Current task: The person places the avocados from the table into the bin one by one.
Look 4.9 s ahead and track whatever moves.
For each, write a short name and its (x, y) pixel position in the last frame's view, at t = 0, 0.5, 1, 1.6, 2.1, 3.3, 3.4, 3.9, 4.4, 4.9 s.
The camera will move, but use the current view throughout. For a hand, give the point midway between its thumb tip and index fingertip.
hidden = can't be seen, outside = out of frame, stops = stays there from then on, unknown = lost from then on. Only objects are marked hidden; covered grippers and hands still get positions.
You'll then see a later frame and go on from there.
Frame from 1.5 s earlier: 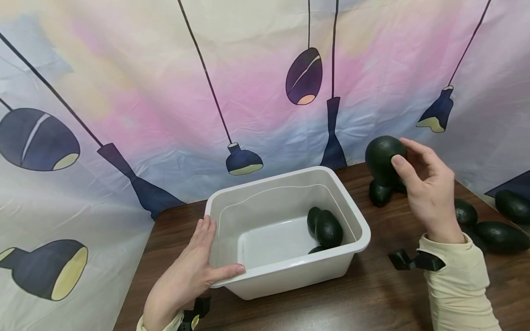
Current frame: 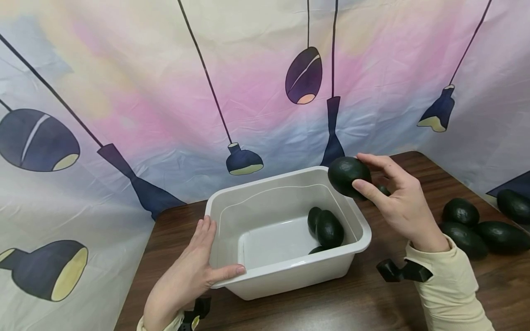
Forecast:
dark green avocado: (349, 177) (344, 181) (336, 187) (333, 199) (286, 252) stops
right hand: (353, 171) (345, 178) (335, 183) (326, 190) (329, 188) (389, 181) (384, 181) (362, 191) stops

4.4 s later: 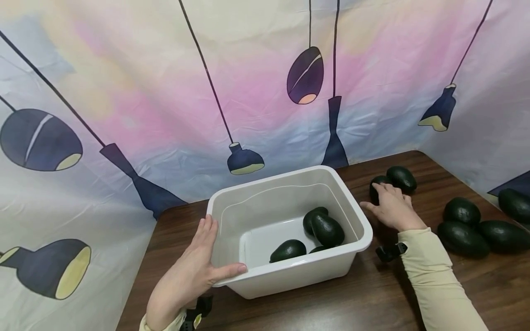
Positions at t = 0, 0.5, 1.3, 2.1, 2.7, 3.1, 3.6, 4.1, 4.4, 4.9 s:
dark green avocado: (380, 188) (379, 189) (374, 195) (371, 203) (379, 191) (387, 176) (397, 163) (396, 158) stops
right hand: (362, 192) (362, 189) (366, 194) (362, 199) (369, 183) (384, 163) (399, 152) stops

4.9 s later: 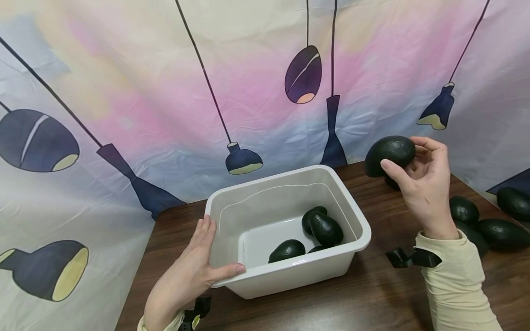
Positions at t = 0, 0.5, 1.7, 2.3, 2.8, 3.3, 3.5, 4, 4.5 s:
dark green avocado: (390, 156) (388, 157) (358, 172) (343, 183) (339, 194) (334, 199) (333, 200) (330, 203) (291, 245)
right hand: (395, 151) (391, 151) (358, 167) (341, 179) (330, 189) (324, 194) (323, 195) (319, 199) (324, 193)

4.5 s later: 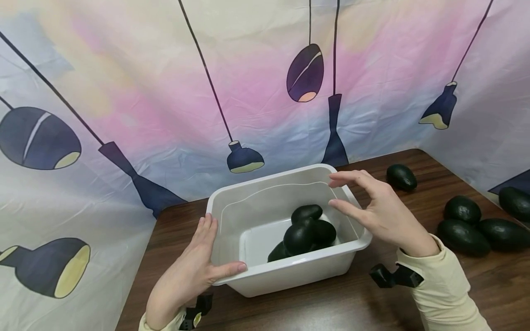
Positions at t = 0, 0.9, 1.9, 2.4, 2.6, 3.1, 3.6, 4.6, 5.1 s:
dark green avocado: (462, 210) (462, 210) (462, 210) (455, 210) (452, 211) (451, 210) (447, 204) (436, 189) (431, 172)
right hand: (325, 192) (347, 176) (456, 202) unknown

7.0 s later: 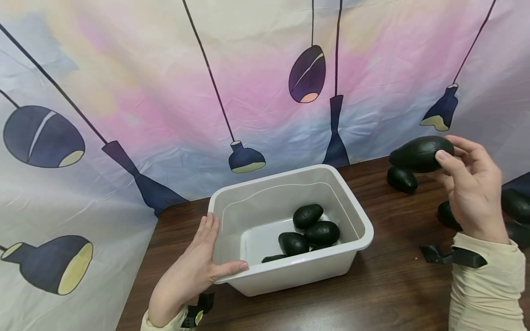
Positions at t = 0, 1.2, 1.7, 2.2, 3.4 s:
dark green avocado: (422, 154) (382, 165) (353, 183) (342, 191) (305, 226)
right hand: (437, 147) (396, 161) (362, 179) (346, 187) (340, 188)

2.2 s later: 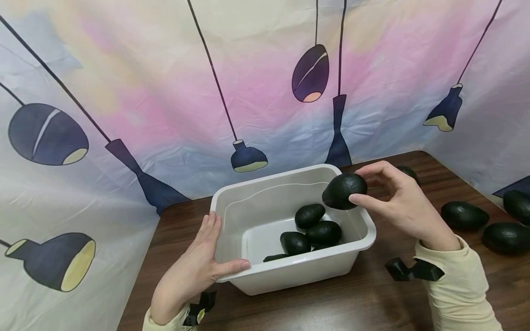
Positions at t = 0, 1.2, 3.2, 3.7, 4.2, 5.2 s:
dark green avocado: (344, 191) (308, 226) stops
dark green avocado: (508, 238) (508, 238) (508, 238) (495, 232) (491, 230) (452, 172)

